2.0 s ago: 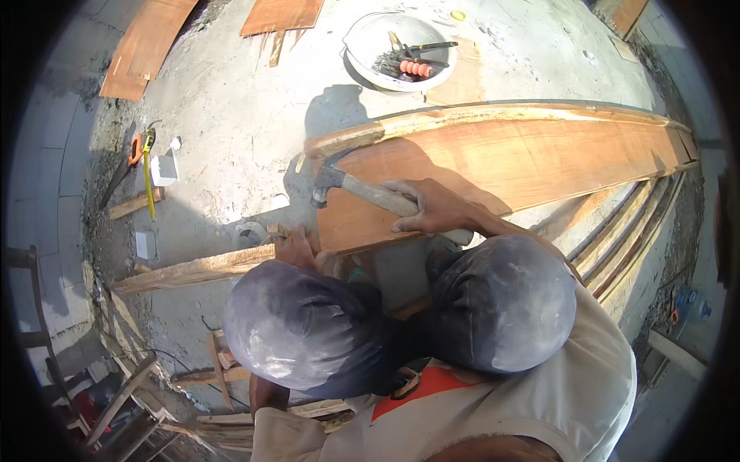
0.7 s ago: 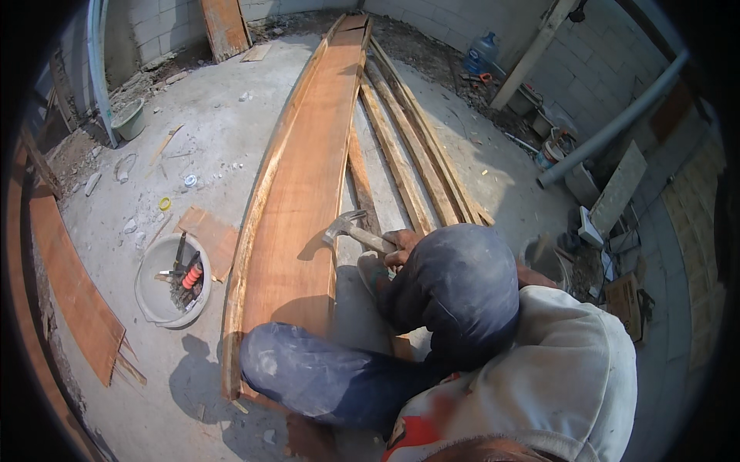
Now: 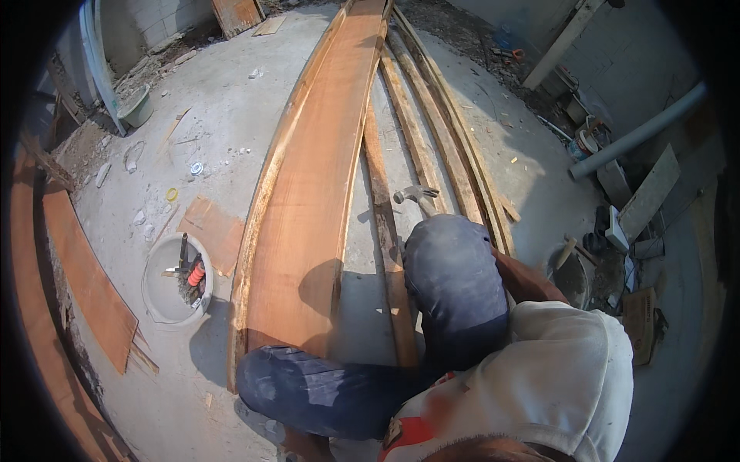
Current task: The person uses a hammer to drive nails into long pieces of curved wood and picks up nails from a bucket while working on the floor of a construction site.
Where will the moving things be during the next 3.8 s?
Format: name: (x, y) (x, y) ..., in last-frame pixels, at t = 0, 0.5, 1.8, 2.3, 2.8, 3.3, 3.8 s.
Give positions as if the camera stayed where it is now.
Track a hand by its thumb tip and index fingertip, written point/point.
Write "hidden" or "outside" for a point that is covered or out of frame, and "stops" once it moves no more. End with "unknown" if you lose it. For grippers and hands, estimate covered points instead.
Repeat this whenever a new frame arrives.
claw hammer with wooden handle: (425, 204) (440, 202) (443, 206) (447, 208) (452, 210) (454, 205) (432, 186)
left hand: (315, 408)/(297, 409) (298, 434)/(287, 430) (236, 422)/(231, 415) (303, 177)/(300, 176) (299, 186)/(298, 187) (300, 179)/(302, 181) (305, 181)/(305, 184)
right hand: (441, 228)/(446, 233) (409, 199)/(407, 197) (340, 167)/(325, 177) (417, 217)/(421, 195) (444, 231)/(459, 208) (454, 220)/(458, 230) (427, 216)/(427, 209)

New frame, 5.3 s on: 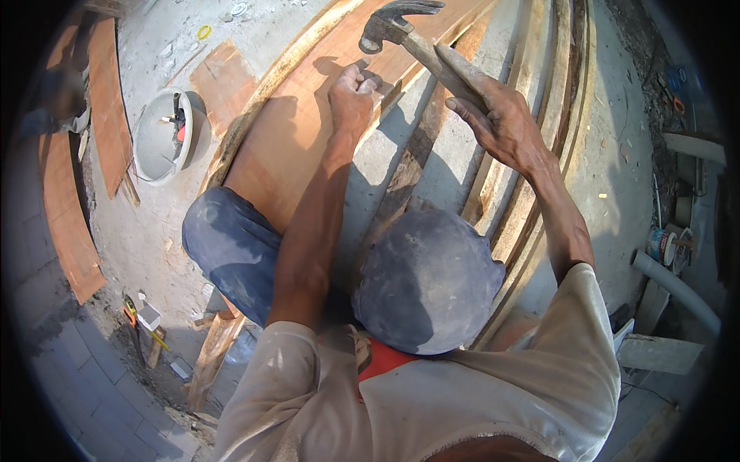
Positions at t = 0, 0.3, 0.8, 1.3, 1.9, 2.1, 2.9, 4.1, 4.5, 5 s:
claw hammer with wooden handle: (436, 62) (411, 68) (418, 61) (467, 108) (443, 75) (447, 54) (449, 94) (413, 25) (423, 64) (413, 72)
left hand: (370, 84)/(370, 66) (373, 82)/(370, 70) (381, 89)/(362, 81) (356, 119)/(364, 114) (361, 109)/(363, 107) (354, 113)/(354, 109) (348, 114)/(354, 111) (353, 116)/(352, 111) (355, 114)/(357, 106) (353, 120)/(353, 115)
right hand: (455, 109)/(447, 61) (447, 94)/(433, 67) (451, 104)/(434, 69) (466, 134)/(476, 97) (463, 109)/(459, 64) (463, 101)/(465, 58) (447, 127)/(455, 100) (448, 46)/(430, 14) (437, 69)/(414, 46) (449, 89)/(420, 63)

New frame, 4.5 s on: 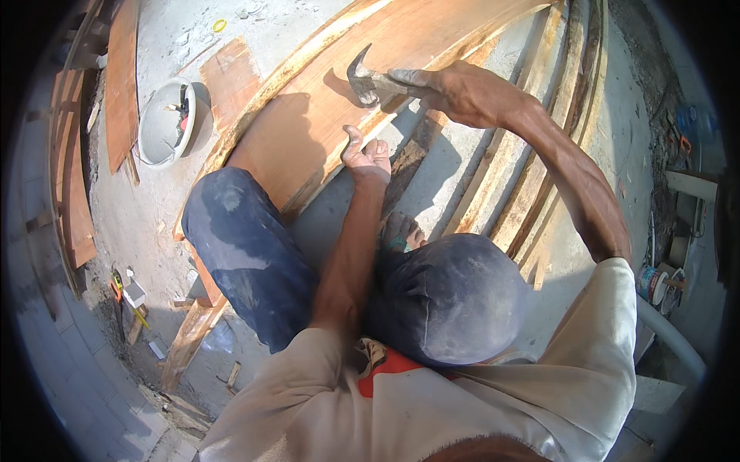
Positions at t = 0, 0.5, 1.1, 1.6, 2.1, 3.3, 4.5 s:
claw hammer with wooden handle: (402, 85) (396, 92) (464, 166) (461, 188) (386, 169) (298, 144) (282, 140)
small steel nail: hidden hidden hidden hidden (258, 190) (295, 178) (291, 192)
left hand: (346, 125)/(350, 117) (344, 131)/(345, 126) (377, 149)/(392, 156) (290, 97)/(292, 98) (251, 187)/(251, 181) (289, 183)/(284, 165) (273, 225)/(271, 190)
right hand: (422, 91)/(403, 66) (434, 110)/(409, 83) (455, 191)/(466, 169) (451, 213)/(473, 185) (385, 212)/(401, 162) (334, 175)/(303, 135) (323, 171)/(298, 139)

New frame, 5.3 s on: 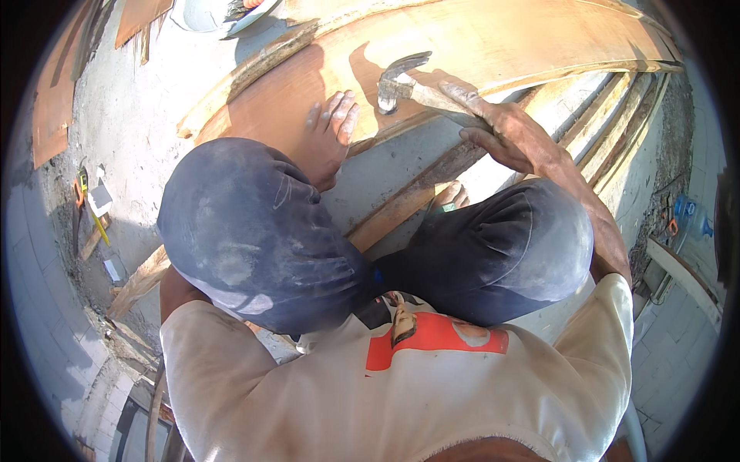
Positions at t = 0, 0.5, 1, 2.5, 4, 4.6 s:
claw hammer with wooden handle: (435, 100) (435, 59) (425, 52) (437, 54) (356, 124) (311, 83)
small steel nail: hidden hidden hidden outside (301, 162) (302, 165)
left hand: (339, 152)/(357, 108) (185, 101)/(182, 85) (223, 5)/(230, 3) outside (292, 169)/(294, 162) (294, 169)/(283, 139)
right hand: (465, 135)/(452, 91) (443, 83)/(451, 53) (431, 73)/(439, 49) (437, 73)/(445, 50) (388, 150)/(360, 106) (363, 115)/(327, 69)

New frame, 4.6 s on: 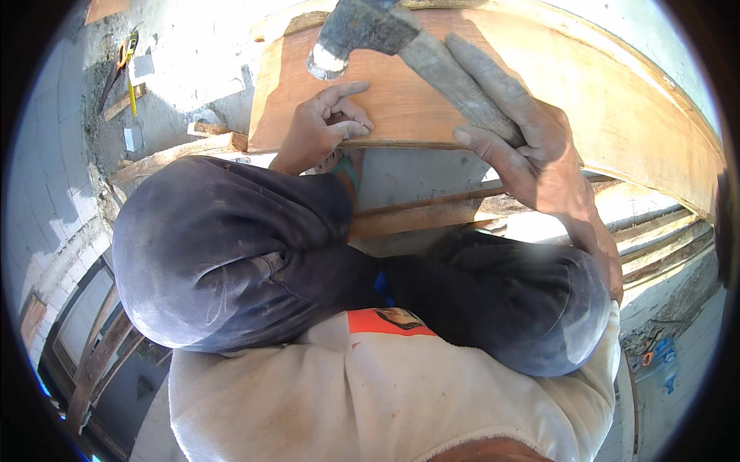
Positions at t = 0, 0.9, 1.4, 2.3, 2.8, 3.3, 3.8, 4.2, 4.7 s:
claw hammer with wooden handle: (434, 67) (520, 42) (545, 39) (510, 86) (421, 133) (507, 96) (502, 95) (499, 92) (485, 94)
left hand: (358, 129)/(361, 91) (335, 117)/(320, 68) (339, 109)/(327, 58) (335, 126)/(330, 85) (333, 134)/(336, 101) (303, 61)/(302, 37) outside outside outside
right hand: (471, 135)/(461, 63) (489, 113)/(507, 16) (486, 108)/(504, 21) (511, 135)/(523, 74) (467, 156)/(441, 121) (529, 131)/(524, 86) (508, 122)/(519, 88) (504, 119)/(516, 84) (488, 117)/(498, 82)

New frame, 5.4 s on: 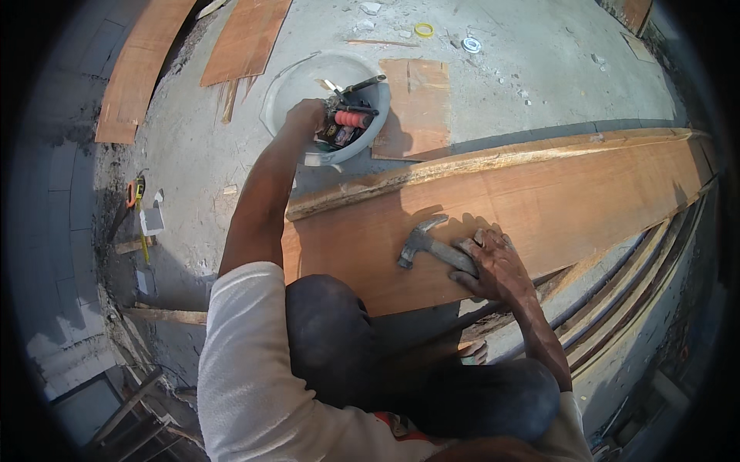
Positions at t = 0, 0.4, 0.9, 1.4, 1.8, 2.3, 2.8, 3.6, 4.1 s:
left hand: (319, 127)/(318, 120) (320, 134)/(320, 133) (315, 118)/(316, 118) (327, 93)/(330, 95) (323, 125)/(324, 126) (319, 129)/(320, 125) (314, 131)/(314, 132) (316, 130)/(318, 132) (309, 138)/(312, 135)

